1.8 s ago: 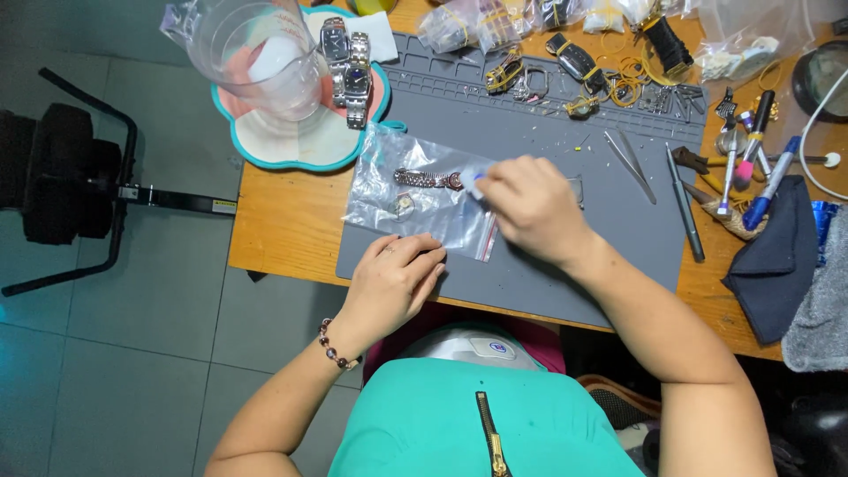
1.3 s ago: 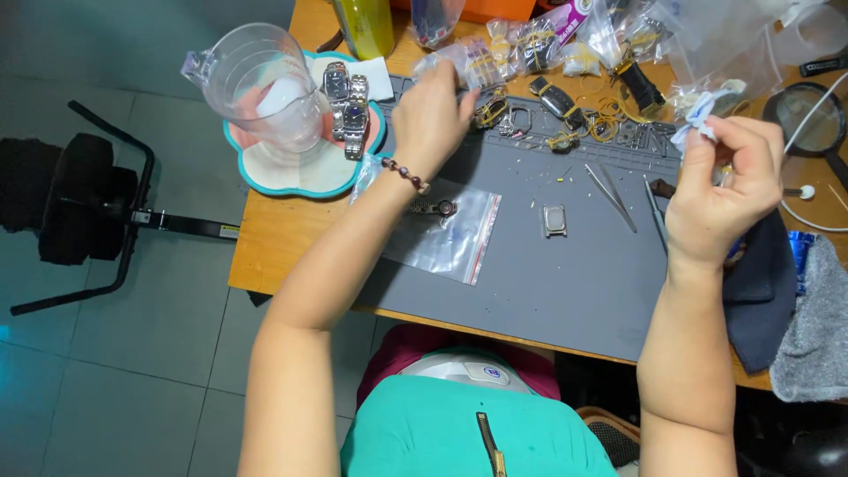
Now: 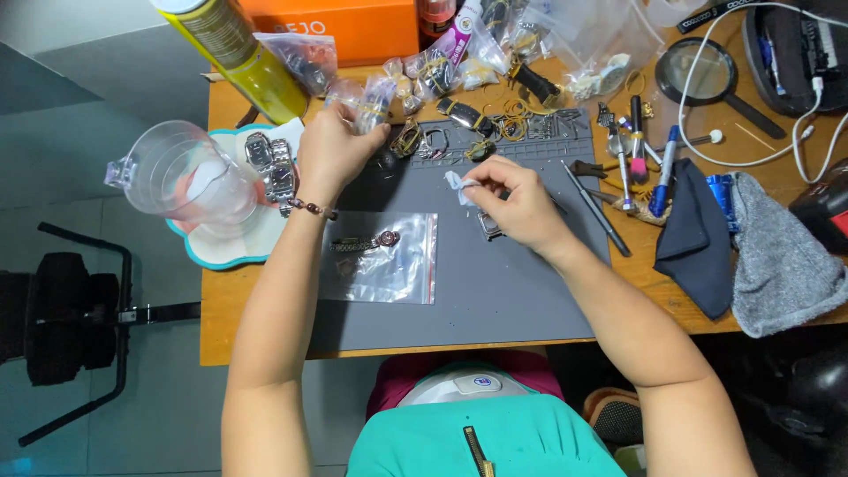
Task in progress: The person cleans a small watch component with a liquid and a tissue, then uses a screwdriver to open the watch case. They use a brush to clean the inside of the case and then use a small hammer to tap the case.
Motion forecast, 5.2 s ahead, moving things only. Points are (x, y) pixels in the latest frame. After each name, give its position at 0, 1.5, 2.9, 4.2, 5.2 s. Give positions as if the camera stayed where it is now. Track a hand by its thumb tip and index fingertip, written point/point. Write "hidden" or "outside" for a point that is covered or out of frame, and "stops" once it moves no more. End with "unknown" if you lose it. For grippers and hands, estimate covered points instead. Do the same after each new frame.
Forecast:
white tissue with blue stain: (460, 186) (748, 327) (734, 161) (739, 149) (739, 149)
clear zip bag with bracelet watch and parts: (379, 257) (369, 262) (324, 182) stops
rectangular silver watch case: (490, 225) (490, 225) (490, 225) (446, 189) (435, 183)
left hand: (388, 131)/(355, 126) (331, 262)/(326, 238) (366, 202)/(353, 179) (449, 202)/(444, 167) (430, 183)/(438, 171)
right hand: (468, 190)/(464, 182) (789, 351)/(770, 318) (740, 164)/(743, 168) (552, 157)/(542, 153) (564, 188)/(574, 181)

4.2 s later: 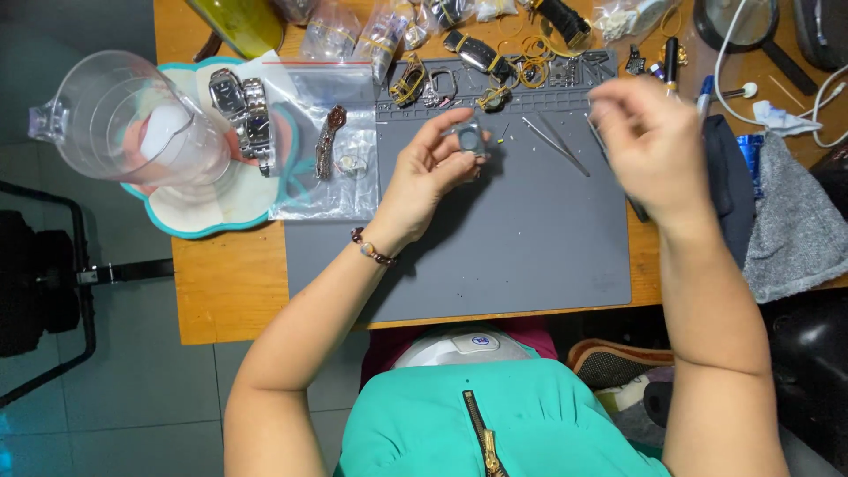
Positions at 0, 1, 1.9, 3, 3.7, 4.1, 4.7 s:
rectangular silver watch case: (470, 139) (461, 129) (456, 125) (460, 129) (456, 129) (450, 124) (433, 124)
silver screwdriver with purple cap: (641, 131) (641, 131) (613, 128) (620, 159) stops
small thin metal pry tool: hidden hidden hidden hidden (757, 45) (629, 88) (463, 138)
left hand: (474, 156)/(468, 112) (454, 132)/(460, 117) (451, 125)/(455, 111) (455, 134)/(454, 115) (449, 132)/(450, 115) (445, 129)/(444, 112) (432, 125)/(434, 104)
right hand: (600, 103)/(589, 98) (602, 141)/(614, 132) (621, 137)/(628, 119) (698, 110)/(715, 86) (763, 66)/(767, 63) (622, 99)/(620, 84) (479, 149)/(458, 132)

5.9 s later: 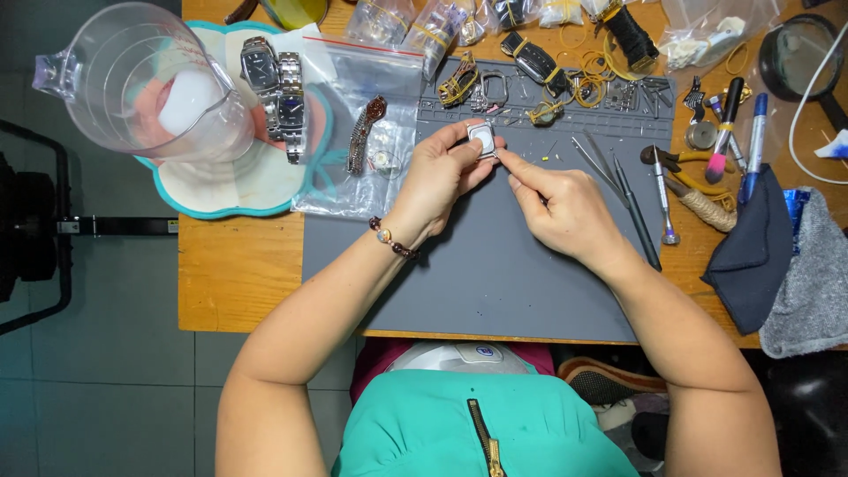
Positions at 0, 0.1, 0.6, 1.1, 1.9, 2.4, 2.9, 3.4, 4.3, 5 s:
rectangular silver watch case: (482, 140) (483, 140) (497, 152) (497, 158) (495, 149) (504, 162) (485, 144) (496, 161) (493, 137) (511, 164)
small thin metal pry tool: (501, 158) (500, 157) (513, 172) hidden hidden (547, 160) (518, 170) (507, 182) hidden (568, 161)
left hand: (478, 141)/(482, 124) (479, 140)/(483, 123) (493, 153)/(511, 131) (496, 155)/(510, 143) (489, 144)/(500, 134) (508, 169)/(501, 137) (497, 137)/(494, 131) (505, 158)/(506, 153) (494, 130)/(505, 118) (510, 166)/(523, 149)
right hand: (519, 179)/(498, 153) (520, 180)/(498, 154) (544, 192)/(517, 172) (546, 192)/(518, 173) (532, 187)/(504, 154) (525, 170)/(521, 162) (543, 184)/(525, 169) (550, 198)/(512, 177) (538, 183)/(515, 157) (574, 165)/(562, 148)

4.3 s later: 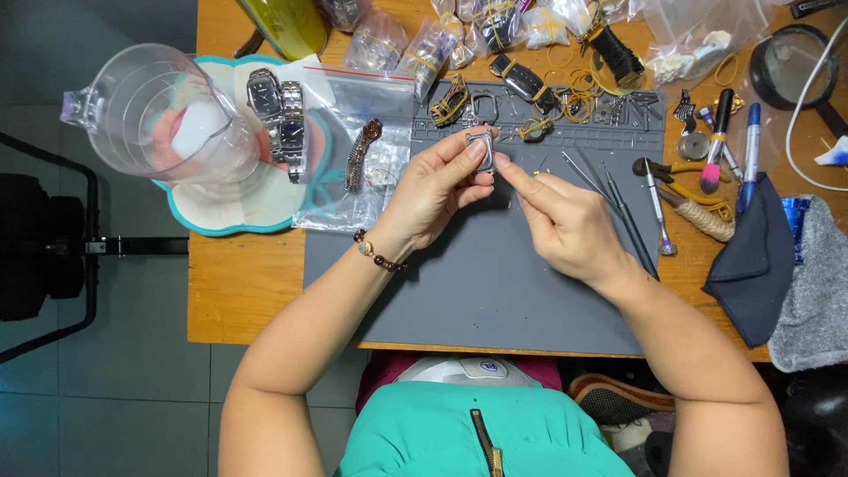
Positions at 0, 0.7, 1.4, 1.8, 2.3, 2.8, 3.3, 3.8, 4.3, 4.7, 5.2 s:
rectangular silver watch case: (481, 151) (499, 176) (509, 170) (513, 186) (506, 170) (502, 164) (516, 181) (503, 164) (496, 160) stops
small steel watch case back: hidden hidden hidden (524, 190) (570, 177) (539, 215) stops
long black pointed tool: (632, 225) (632, 225) (632, 225) (632, 225) (632, 225) (632, 225) (632, 225) (632, 225) (635, 160) (520, 176) (516, 177)
left hand: (480, 144)/(492, 133) (498, 178)/(511, 162) (498, 171)/(512, 149) (508, 183)/(518, 166) (497, 170)/(512, 149) (491, 166)/(506, 140) (510, 200)/(520, 160) (502, 179)/(506, 145) (497, 181)/(500, 145) (489, 175)/(488, 140) (490, 176)/(482, 121)
right hand: (524, 193)/(499, 169) (557, 175)/(546, 159) (653, 127)/(668, 106) (522, 200)/(521, 172) (558, 205)/(583, 166) (529, 244)/(551, 197) (534, 186)/(534, 192) (641, 209)/(646, 193) (642, 180)/(637, 148) (535, 190)/(527, 172) (532, 188)/(522, 176)

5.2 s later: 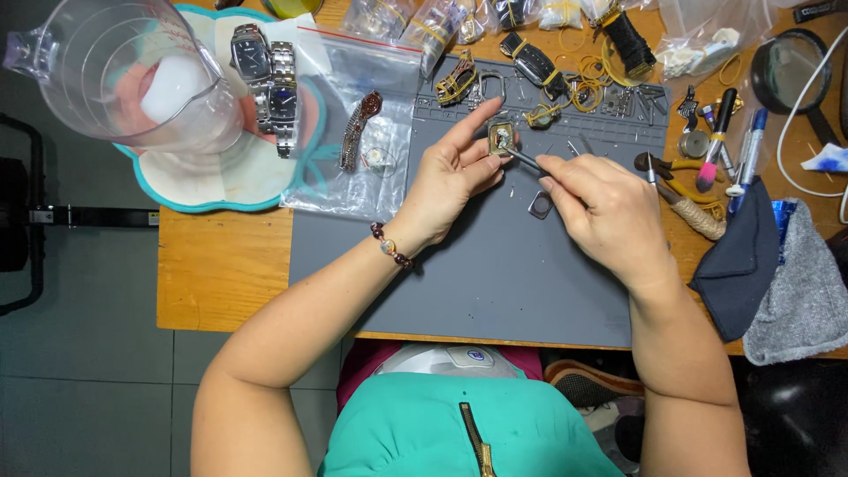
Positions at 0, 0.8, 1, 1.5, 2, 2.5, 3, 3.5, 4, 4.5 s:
rectangular silver watch case: (501, 139) (504, 138) (503, 138) (502, 137) (506, 137) (508, 136) (504, 147) (531, 182) (526, 173) (520, 153)
watch movement with white dial: hidden hidden hidden hidden hidden hidden hidden (567, 146) (578, 139) (531, 184)
long black pointed tool: (533, 163) (535, 162) (536, 162) (539, 162) (541, 161) (551, 160) (577, 154) (617, 144) (633, 139) (543, 256)
left hand: (500, 160)/(495, 101) (502, 159)/(505, 104) (502, 160)/(505, 106) (503, 159)/(504, 105) (497, 157)/(508, 105) (503, 148)/(508, 108) (501, 149)/(511, 119) (523, 192)/(538, 152) (521, 187)/(535, 149) (511, 171)/(528, 141)
right hand: (547, 175)/(537, 162) (546, 170)/(533, 156) (546, 171)/(535, 157) (547, 168)/(535, 152) (544, 170)/(535, 156) (542, 165)/(536, 150) (555, 159)/(547, 148) (580, 134)/(583, 138) (600, 129)/(596, 131) (547, 200)/(528, 195)

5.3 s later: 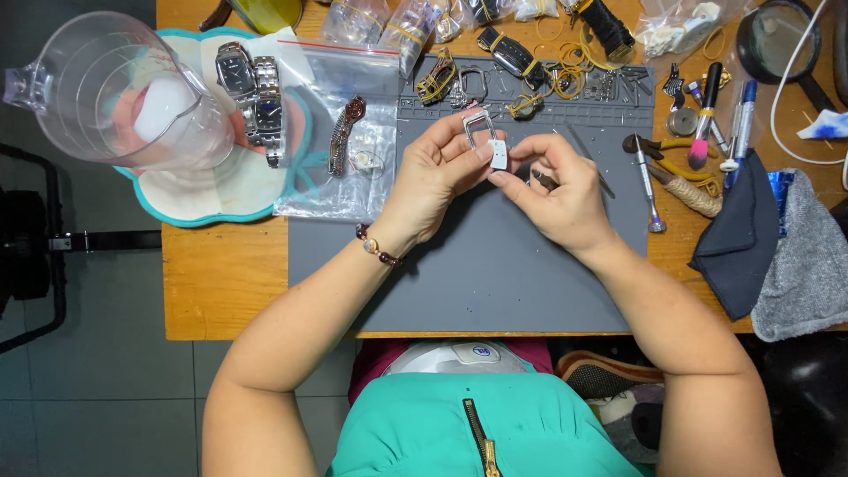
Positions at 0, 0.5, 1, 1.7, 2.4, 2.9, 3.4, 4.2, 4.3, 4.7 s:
rectangular silver watch case: (478, 129) (473, 174) (468, 172) (461, 169) hidden hidden (462, 169) stops
watch movement with white dial: (498, 154) (541, 140) (501, 150) (509, 154) (507, 144) (504, 143) (511, 150) stops
long black pointed tool: (545, 180) (616, 137) (581, 156) (602, 204) (602, 204) (602, 204) hidden hidden hidden hidden
dark navy cloth: (737, 236) (737, 236) (737, 236) (766, 188) (772, 226) stops
pink-bristled brush with black handle: (706, 115) (706, 115) (706, 115) (706, 115) (706, 115) (725, 109) (544, 166) (546, 158) (582, 166) (537, 180)
left hand: (490, 147)/(486, 112) (503, 155)/(503, 160) (496, 153)/(497, 156) (501, 164)/(498, 168) (497, 157)/(497, 159) (492, 157)/(495, 158) (498, 163)/(501, 163) stops
right hand: (498, 175)/(515, 154) (547, 135)/(553, 122) (575, 169)/(578, 147) (778, 183)/(791, 196) (792, 141)/(817, 136) (716, 99)/(725, 105) (543, 172)/(541, 162) (551, 157)/(551, 157) (579, 154)/(585, 159) (537, 184)/(534, 184)

